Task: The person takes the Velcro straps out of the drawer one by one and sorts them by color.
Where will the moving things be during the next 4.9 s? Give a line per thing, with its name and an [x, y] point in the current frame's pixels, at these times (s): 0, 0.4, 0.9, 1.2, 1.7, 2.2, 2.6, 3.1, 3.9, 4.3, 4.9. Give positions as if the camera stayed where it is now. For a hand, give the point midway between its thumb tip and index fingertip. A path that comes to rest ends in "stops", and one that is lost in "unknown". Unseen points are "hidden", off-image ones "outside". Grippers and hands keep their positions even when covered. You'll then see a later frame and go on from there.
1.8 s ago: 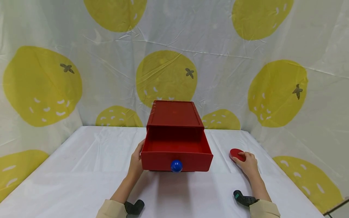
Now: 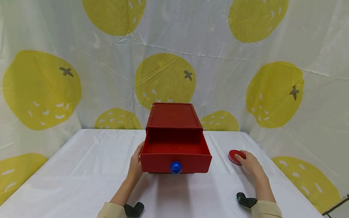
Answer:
right hand: [242, 155] [240, 152] [237, 147] [235, 144] [233, 138] [232, 132] [228, 130] [220, 133] [211, 136] [209, 136] [205, 138]

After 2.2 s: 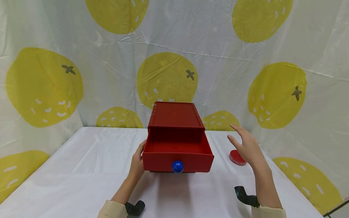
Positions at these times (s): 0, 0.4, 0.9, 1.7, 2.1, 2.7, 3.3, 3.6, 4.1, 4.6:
right hand: [233, 132] [230, 130] [222, 132] [213, 135] [211, 136] [207, 138] [194, 151] [189, 156] [188, 157] [189, 153]

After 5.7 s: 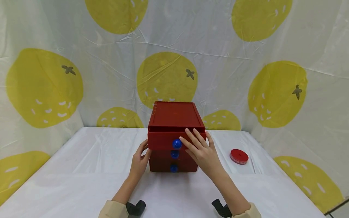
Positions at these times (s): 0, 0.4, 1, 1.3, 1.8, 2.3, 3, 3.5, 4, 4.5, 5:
right hand: [187, 144] [188, 144] [189, 144] [189, 143] [188, 143] [187, 145] [179, 153] [174, 158] [174, 162] [173, 165] [173, 166]

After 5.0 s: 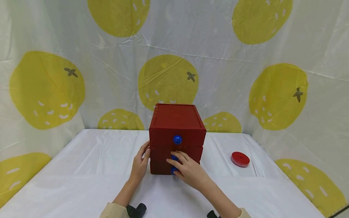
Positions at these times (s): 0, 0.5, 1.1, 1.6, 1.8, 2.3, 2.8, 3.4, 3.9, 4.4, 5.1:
red drawer with blue knob: [176, 155] [176, 155] [176, 155] [176, 156] [176, 157] [176, 158] [176, 158] [176, 159] [177, 159] [177, 161] [177, 163]
right hand: [174, 168] [174, 169] [174, 169] [174, 170] [174, 171] [174, 171] [175, 172] [175, 172] [175, 173] [176, 176] [177, 181]

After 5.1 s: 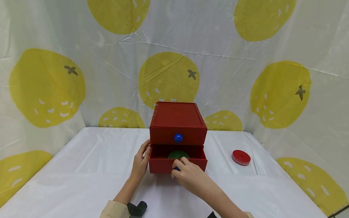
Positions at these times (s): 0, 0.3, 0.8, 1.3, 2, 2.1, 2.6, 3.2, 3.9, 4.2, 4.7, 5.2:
red drawer with blue knob: [178, 162] [178, 163] [178, 165] [179, 167] [179, 170] [179, 171] [179, 172] stops
right hand: [177, 180] [177, 181] [178, 182] [178, 186] [178, 194] [178, 195] [179, 198] [178, 201] [176, 203] [169, 200] [167, 186] [174, 173]

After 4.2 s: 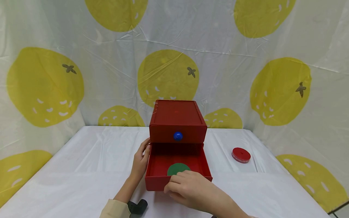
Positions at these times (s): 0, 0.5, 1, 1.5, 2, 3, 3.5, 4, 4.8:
right hand: [170, 199] [167, 185] [174, 172] [178, 168] [180, 170] [181, 174] [182, 167] [180, 175] [181, 175]

